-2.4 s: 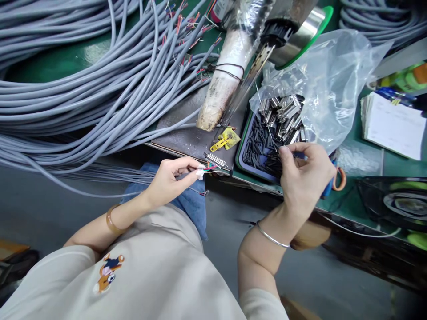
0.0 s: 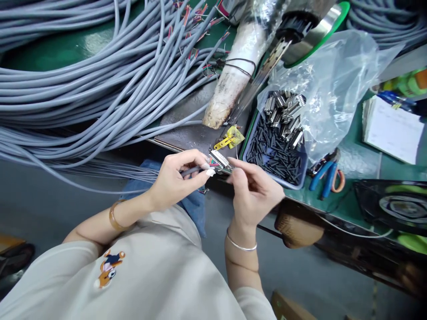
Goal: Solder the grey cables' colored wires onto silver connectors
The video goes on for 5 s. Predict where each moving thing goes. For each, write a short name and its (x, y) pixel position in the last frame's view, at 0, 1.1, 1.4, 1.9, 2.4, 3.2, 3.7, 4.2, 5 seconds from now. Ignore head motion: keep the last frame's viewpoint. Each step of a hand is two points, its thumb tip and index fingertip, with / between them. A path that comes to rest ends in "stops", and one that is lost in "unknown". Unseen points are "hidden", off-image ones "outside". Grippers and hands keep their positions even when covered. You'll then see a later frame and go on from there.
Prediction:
grey cable with silver connector: (196, 170) (196, 148) (198, 147) (197, 145) (196, 146) (195, 147) (197, 145) (196, 148) (198, 158)
left hand: (213, 172)/(207, 174) (210, 147)/(205, 150) (210, 148)/(208, 149) (209, 147)/(209, 148) (209, 147)/(206, 147) (209, 146)/(207, 148) (211, 144)/(208, 147) (208, 148)/(207, 149) (211, 154)/(210, 156)
right hand: (237, 167)/(233, 160) (220, 155)/(223, 160) (222, 153)/(224, 155) (221, 152)/(224, 157) (220, 151)/(222, 160) (220, 150)/(219, 153) (218, 147)/(221, 149) (218, 151)/(220, 158) (221, 155)/(224, 158)

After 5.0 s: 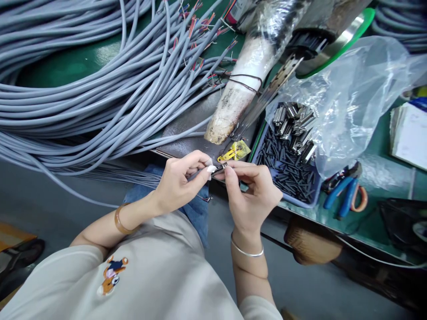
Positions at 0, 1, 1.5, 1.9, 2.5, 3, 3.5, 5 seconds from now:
grey cable with silver connector: (199, 172) (201, 160) (199, 158) (198, 161) (198, 161) (199, 163) (201, 169) hidden
left hand: (213, 169)/(211, 170) (212, 159)/(216, 159) (217, 155)/(212, 155) (213, 159)/(211, 160) (212, 158)/(209, 160) (212, 160)/(211, 163) (219, 172)/(210, 170) (163, 105)/(164, 103)
right hand: (223, 170)/(226, 173) (223, 165)/(224, 168) (221, 164)/(223, 166) (220, 164)/(223, 171) (221, 166)/(221, 166) (221, 168)/(221, 172) (222, 175)/(226, 180) unknown

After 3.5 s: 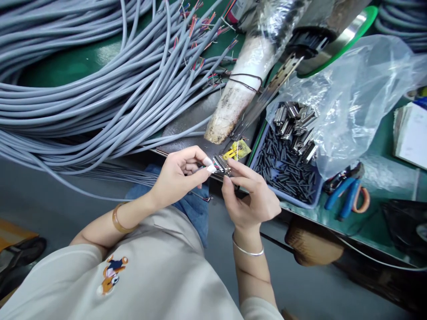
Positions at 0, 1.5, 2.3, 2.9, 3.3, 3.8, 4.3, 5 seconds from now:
grey cable with colored wires: hidden (158, 100) (194, 179) (189, 189) (207, 191) (204, 174) (206, 177) (203, 183)
thin solder wire: (238, 151) hidden (275, 168) (229, 173) (248, 166) (245, 150) (249, 143) (246, 149)
left hand: (219, 172)/(209, 170) (163, 105)/(164, 103) (230, 193)/(220, 193) (177, 152)/(216, 160) (223, 198)/(221, 194) (210, 183)/(215, 179) (222, 182)/(214, 191) (215, 184)/(212, 188)

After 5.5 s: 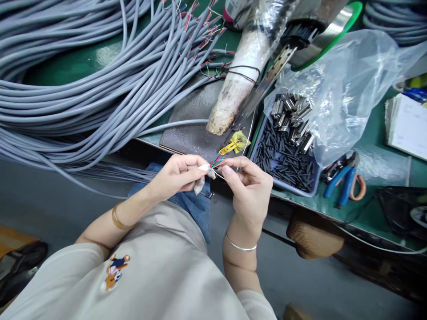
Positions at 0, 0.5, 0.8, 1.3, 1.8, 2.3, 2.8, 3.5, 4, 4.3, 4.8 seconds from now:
grey cable with colored wires: (206, 170) (206, 169) (207, 171) (208, 173) (208, 173) (208, 177) (207, 180) (209, 181) (209, 182) (209, 181) (211, 184)
thin solder wire: (250, 135) hidden hidden hidden (246, 143) (245, 143) (244, 147) (243, 147) (250, 146) (250, 146) (245, 146)
left hand: (220, 169)/(208, 177) (221, 170)/(209, 176) (225, 176)/(213, 178) (225, 182)/(216, 180) (223, 178)/(215, 182) (221, 183)/(220, 185) (221, 185)/(224, 186) (222, 187)/(224, 187) (222, 186)/(223, 187) (221, 185)/(222, 188) (223, 189)/(219, 192)
right hand: (220, 166)/(218, 164) (218, 167)/(217, 170) (219, 168)/(219, 171) (219, 171)/(222, 175) (218, 171)/(218, 174) (222, 175)/(219, 177) (224, 178)/(222, 179) stops

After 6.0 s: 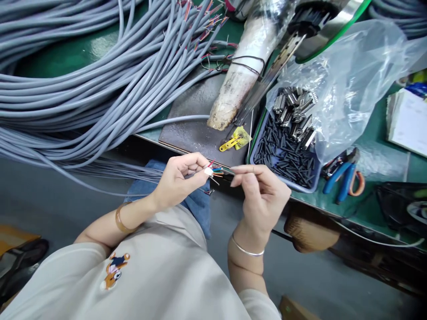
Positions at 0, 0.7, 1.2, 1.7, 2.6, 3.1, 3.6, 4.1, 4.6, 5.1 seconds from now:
grey cable with colored wires: (203, 170) (203, 172) (203, 173) (213, 182) (184, 167) (198, 169) (206, 160) (206, 155) (208, 148) (209, 148)
silver connector: hidden hidden hidden hidden hidden (369, 134) (280, 166) (240, 155) (228, 148) (229, 147)
thin solder wire: (251, 138) (255, 140) (243, 141) hidden hidden hidden (269, 139) (264, 128) (260, 128) (259, 127)
left hand: (221, 173)/(209, 176) (220, 177)/(205, 182) (222, 178)/(206, 182) (210, 184)/(208, 197) (196, 165)/(186, 166) (214, 171)/(200, 173) (228, 162)/(208, 162) (220, 158)/(211, 162) (220, 151)/(210, 153) (220, 150)/(212, 154)
right hand: (242, 171)/(231, 170) (264, 169)/(249, 178) (223, 172)/(223, 186) unknown

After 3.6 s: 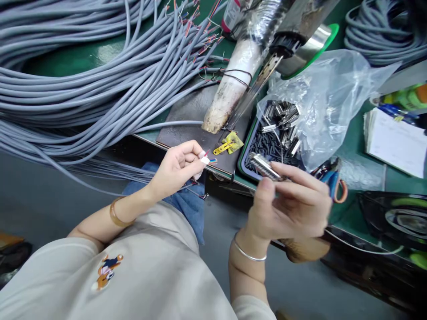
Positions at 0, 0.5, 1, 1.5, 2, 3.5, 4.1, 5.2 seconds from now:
grey cable with colored wires: (200, 160) (200, 155) (202, 149) stops
silver connector: (266, 167) (231, 157) (221, 150) stops
thin solder wire: (256, 142) (253, 133) (249, 133) stops
left hand: (219, 162)/(202, 163) (213, 159)/(205, 162) (213, 152)/(204, 154) (213, 151)/(206, 155) (214, 151)/(206, 155) (218, 149)/(206, 154) (213, 152)/(206, 155) (213, 151)/(211, 155)
right hand: (265, 175)/(268, 180) (233, 171)/(232, 169) (222, 163)/(223, 164) (223, 161)/(224, 163) (222, 161)/(224, 163) (219, 159)/(221, 160) (218, 162)/(219, 166) (219, 157)/(222, 159)

